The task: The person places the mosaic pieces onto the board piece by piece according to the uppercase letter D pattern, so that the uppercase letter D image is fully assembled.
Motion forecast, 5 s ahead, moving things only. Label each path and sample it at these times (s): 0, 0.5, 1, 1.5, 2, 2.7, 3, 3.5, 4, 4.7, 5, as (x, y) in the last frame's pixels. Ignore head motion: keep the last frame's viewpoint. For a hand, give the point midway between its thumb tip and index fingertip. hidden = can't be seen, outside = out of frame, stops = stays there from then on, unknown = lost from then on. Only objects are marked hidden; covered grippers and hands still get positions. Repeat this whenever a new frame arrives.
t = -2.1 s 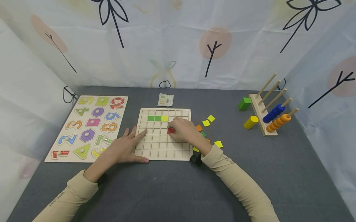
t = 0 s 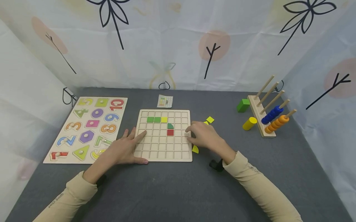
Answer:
green quarter-circle tile: (203, 135) (203, 135) (203, 135) (201, 135) (195, 134) (170, 141) stops
right hand: (186, 137) (195, 139) (198, 139) (197, 137) (190, 135) (170, 142) (170, 142) (167, 143) (168, 143) (170, 142) (171, 141)

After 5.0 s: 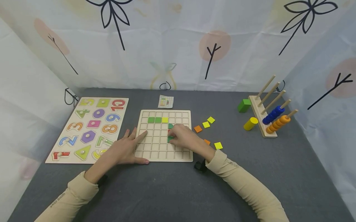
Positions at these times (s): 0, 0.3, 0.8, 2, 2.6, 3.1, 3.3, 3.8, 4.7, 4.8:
yellow quarter-circle tile: (196, 150) (196, 150) (196, 150) (197, 151) (197, 150) (190, 147) (187, 147) (175, 147) (165, 146) (164, 146)
right hand: (172, 141) (171, 139) (183, 138) (195, 154) (194, 153) (188, 150) (184, 151) (171, 150) (161, 148) (160, 149)

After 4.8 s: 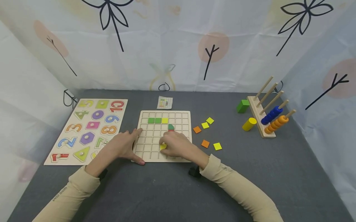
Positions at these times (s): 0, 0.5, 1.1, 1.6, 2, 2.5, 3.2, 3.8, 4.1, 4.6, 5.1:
orange square tile: (205, 144) (205, 144) (205, 144) (205, 144) hidden hidden (206, 143) (200, 142) (192, 142) (177, 143) (162, 146)
right hand: (160, 150) (161, 149) (162, 149) (162, 145) (174, 140) (195, 142) (203, 145) (197, 145) (190, 145) (173, 146) (160, 149)

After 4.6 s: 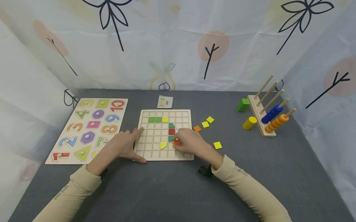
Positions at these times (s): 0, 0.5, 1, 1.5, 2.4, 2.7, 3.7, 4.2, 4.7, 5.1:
orange square tile: (177, 142) (162, 145) (156, 146) stops
right hand: (173, 145) (160, 148) (153, 148) (154, 148) (153, 146) (160, 139) (191, 134) (194, 132) stops

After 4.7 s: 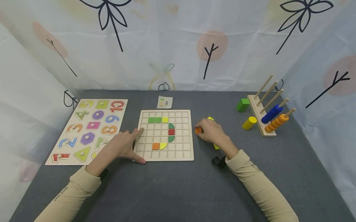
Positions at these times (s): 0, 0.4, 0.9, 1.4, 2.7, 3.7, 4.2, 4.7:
orange square tile: (198, 131) (197, 131) (188, 131) (172, 136) (148, 146) stops
right hand: (196, 132) (195, 132) (185, 133) (168, 138) (145, 148) (147, 147) (152, 145) (174, 143)

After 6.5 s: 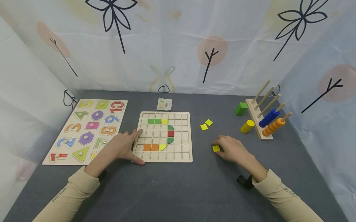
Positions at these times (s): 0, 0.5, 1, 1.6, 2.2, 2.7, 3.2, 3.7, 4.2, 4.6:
yellow square tile: (216, 149) (216, 148) (212, 148) (203, 146) (185, 144) (172, 143) (159, 143) (149, 142) stops
right hand: (213, 150) (214, 150) (209, 150) (201, 148) (183, 145) (170, 145) (155, 145) (146, 144) stops

